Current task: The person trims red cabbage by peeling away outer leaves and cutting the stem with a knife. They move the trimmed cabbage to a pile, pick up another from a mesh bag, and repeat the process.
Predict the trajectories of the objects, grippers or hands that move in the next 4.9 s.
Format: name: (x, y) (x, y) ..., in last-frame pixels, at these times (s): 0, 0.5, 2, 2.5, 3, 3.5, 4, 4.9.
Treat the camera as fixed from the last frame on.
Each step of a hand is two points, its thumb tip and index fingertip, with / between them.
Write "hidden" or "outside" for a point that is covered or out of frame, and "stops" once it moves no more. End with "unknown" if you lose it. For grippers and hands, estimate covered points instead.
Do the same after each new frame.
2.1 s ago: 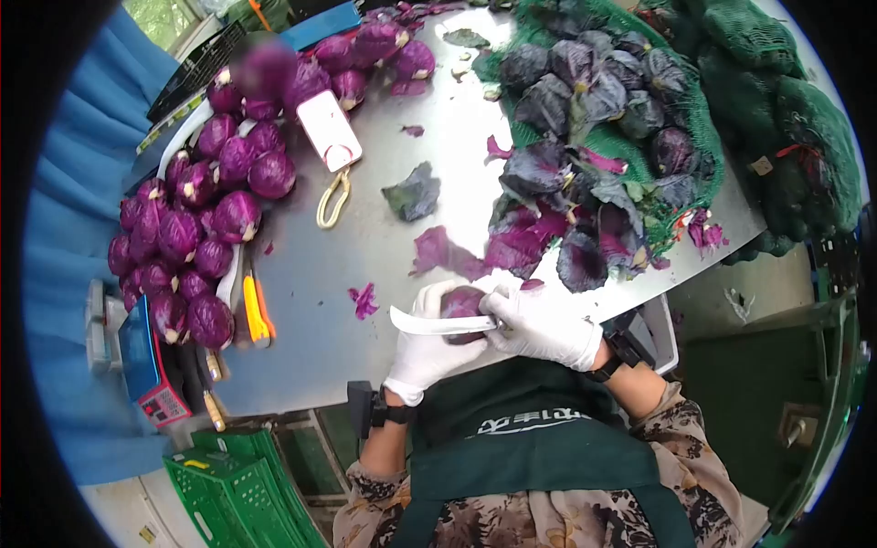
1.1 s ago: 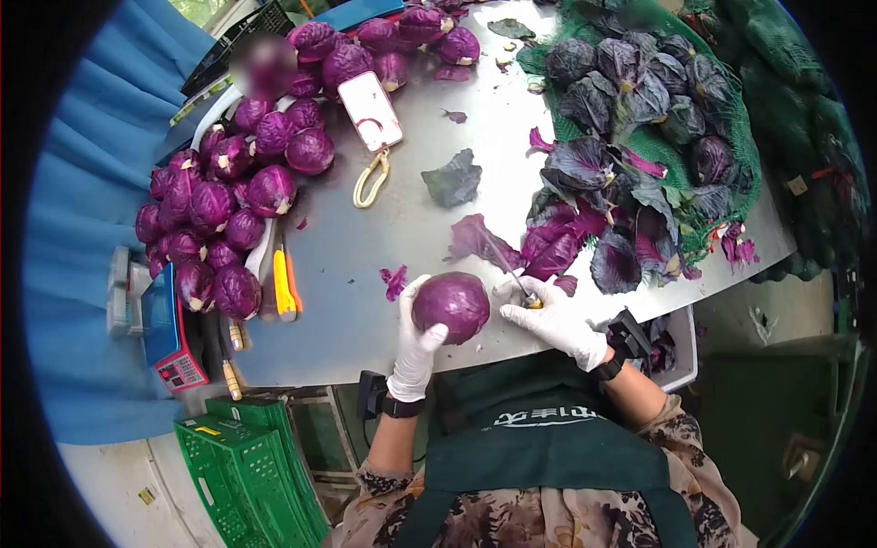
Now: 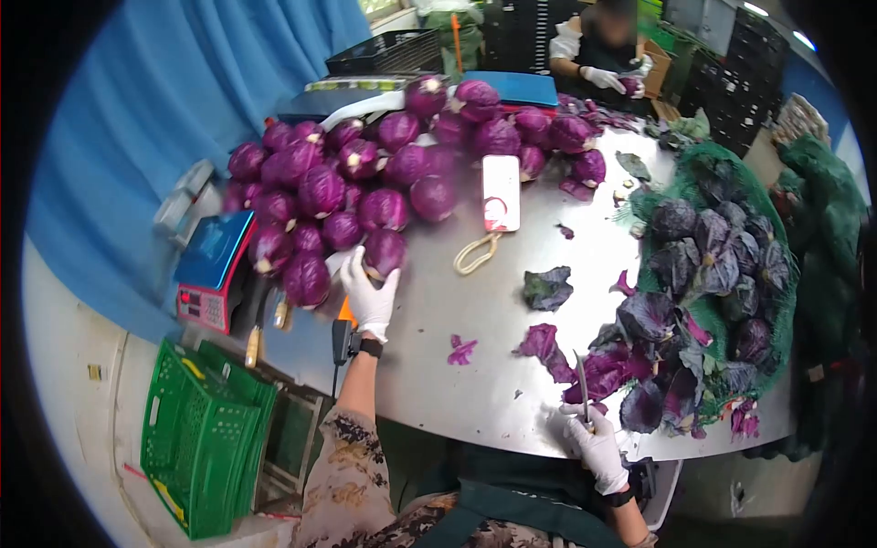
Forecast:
curved knife with yellow handle: (582, 390) (564, 419) (690, 521) (757, 408) (732, 357) (659, 357) (596, 379) (629, 351)
red cabbage head: hidden hidden hidden (714, 236) (710, 245) (617, 328) (574, 395) (565, 405)
bunch of loose cabbage leaves: (637, 356) (637, 356) (655, 511) (652, 488) stops
left hand: (397, 271)/(355, 246) (392, 242)/(358, 224) (612, 532)/(649, 528) (719, 255)/(716, 230) (724, 257)/(713, 223) (631, 328)/(613, 289) (555, 404)/(558, 372) (555, 430)/(554, 384)
right hand: (568, 423)/(565, 409) (559, 443)/(549, 440) (686, 525)/(675, 535) (740, 432)/(734, 437) (719, 378)/(715, 382) (629, 381)/(649, 347) (594, 416)/(599, 384) (627, 365)/(645, 357)

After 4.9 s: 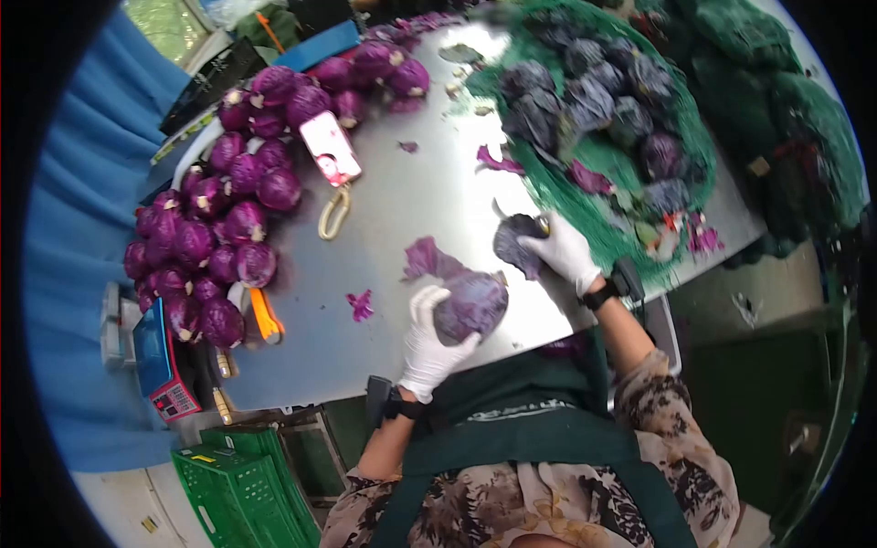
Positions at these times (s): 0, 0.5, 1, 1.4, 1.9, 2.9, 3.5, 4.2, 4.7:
curved knife with yellow handle: (521, 223) (518, 297) (512, 298) (503, 291) (487, 258) (549, 204) (474, 288) (466, 260) (498, 303)
dark outer cabbage leaf: (518, 244) (514, 220) stops
cabbage stem piece with leaf: hidden hidden hidden hidden hidden (510, 251) (526, 215) stops
left hand: (477, 335)/(445, 294) (486, 329)/(459, 277) (490, 327)/(460, 280) (490, 321)/(456, 276) (488, 314)/(454, 263) (481, 327)/(443, 271) (479, 329)/(432, 279) (478, 336)/(461, 282) (488, 332)/(447, 287)
right hand: (524, 238)/(542, 222) (537, 324)/(539, 316) (531, 329)/(537, 321) (520, 321)/(531, 315) (503, 296)/(498, 261) (527, 241)/(527, 227) (494, 319)/(490, 275) (489, 278)/(491, 259) (490, 326)/(488, 276)

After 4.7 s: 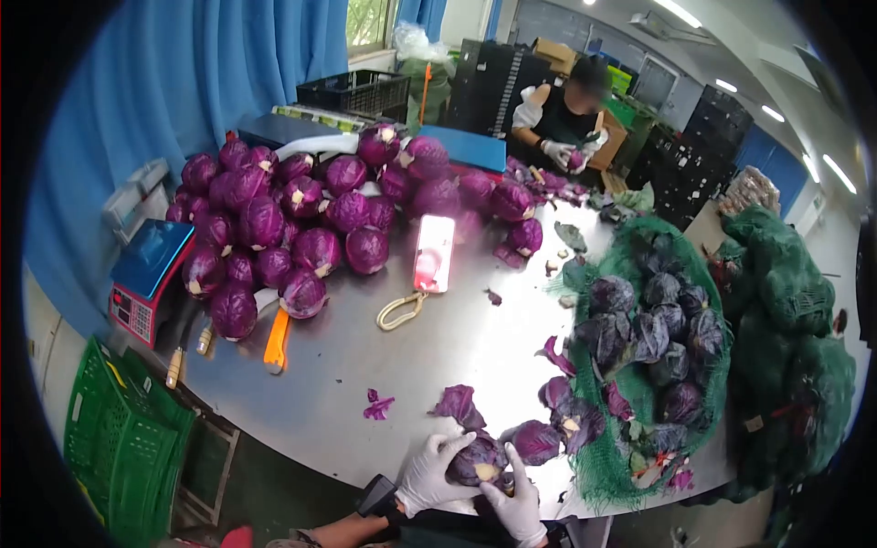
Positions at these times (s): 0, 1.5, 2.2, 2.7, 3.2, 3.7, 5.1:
curved knife with yellow handle: (504, 473) (493, 446) stops
right hand: (486, 486)/(509, 448) (495, 469)/(505, 439) stops

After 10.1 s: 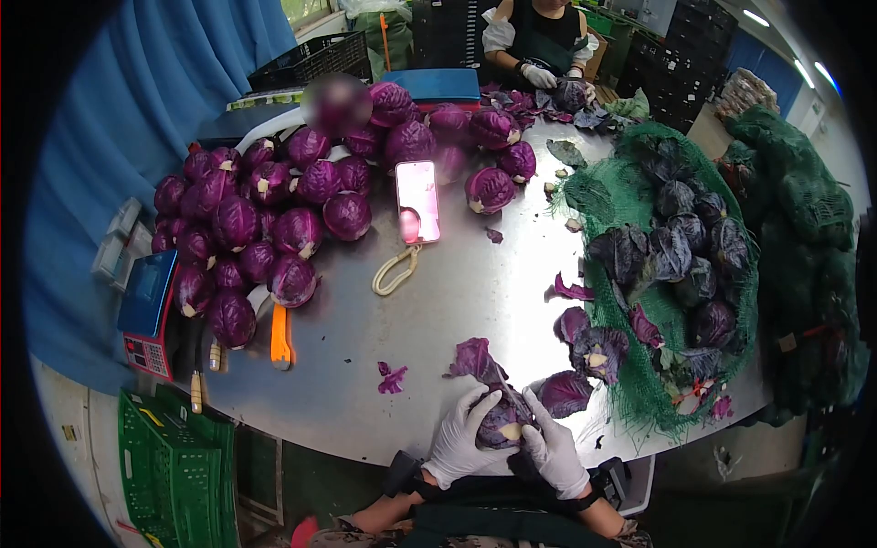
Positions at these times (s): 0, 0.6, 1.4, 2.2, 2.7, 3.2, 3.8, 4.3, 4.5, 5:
curved knife with yellow handle: (515, 401) (513, 397) (508, 418) (536, 370) (512, 399) (536, 387) (525, 412) (591, 356) (541, 407) (485, 420)
right hand: (521, 429)/(529, 393) (528, 426)/(531, 395) (522, 445)/(538, 403) (543, 398)/(536, 387) (530, 426)/(539, 405) (530, 434)/(558, 388) (521, 433)/(533, 404) (575, 386)/(616, 346) (525, 439)/(544, 391) (517, 436)/(520, 422)

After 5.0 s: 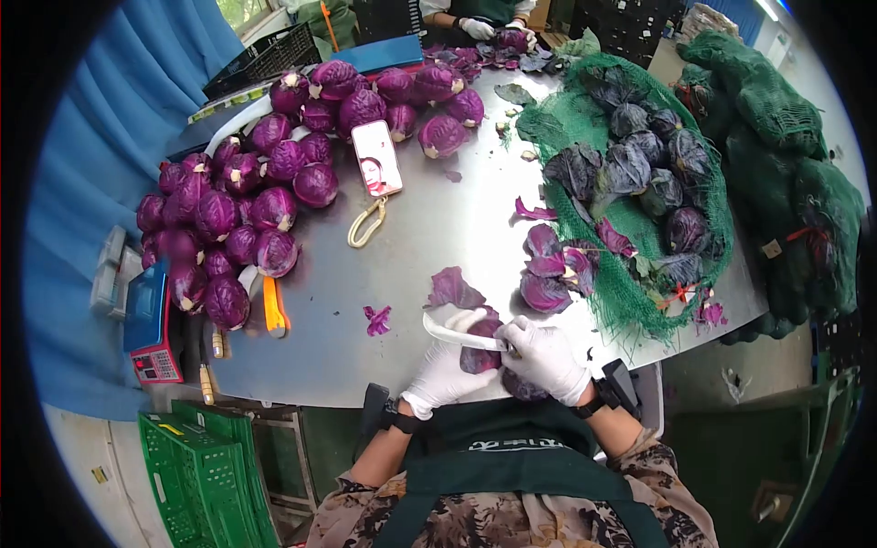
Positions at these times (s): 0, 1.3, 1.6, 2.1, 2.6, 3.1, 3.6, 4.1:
curved knife with yellow handle: (466, 338) (573, 269) (498, 289) (518, 298) (518, 343) (474, 363) (481, 337) (527, 333)
red cabbage head: (478, 341) (482, 337) (471, 315) (475, 334) (482, 346) stops
cupped purple cabbage leaf: hidden (543, 283) (541, 304) stops
left hand: (492, 375)/(485, 314) (498, 362)/(477, 309) (473, 321)/(457, 290) (471, 329)/(464, 303) (451, 330)/(480, 321) (445, 334)/(475, 329) (453, 331)/(481, 329) (455, 328)/(481, 323)
right hand: (500, 351)/(500, 335) (561, 293)/(572, 263) (491, 342)/(498, 285) (498, 346)/(508, 305) (508, 363)/(514, 314) (502, 384)/(504, 335) (500, 355)/(502, 322) (517, 356)/(528, 309)

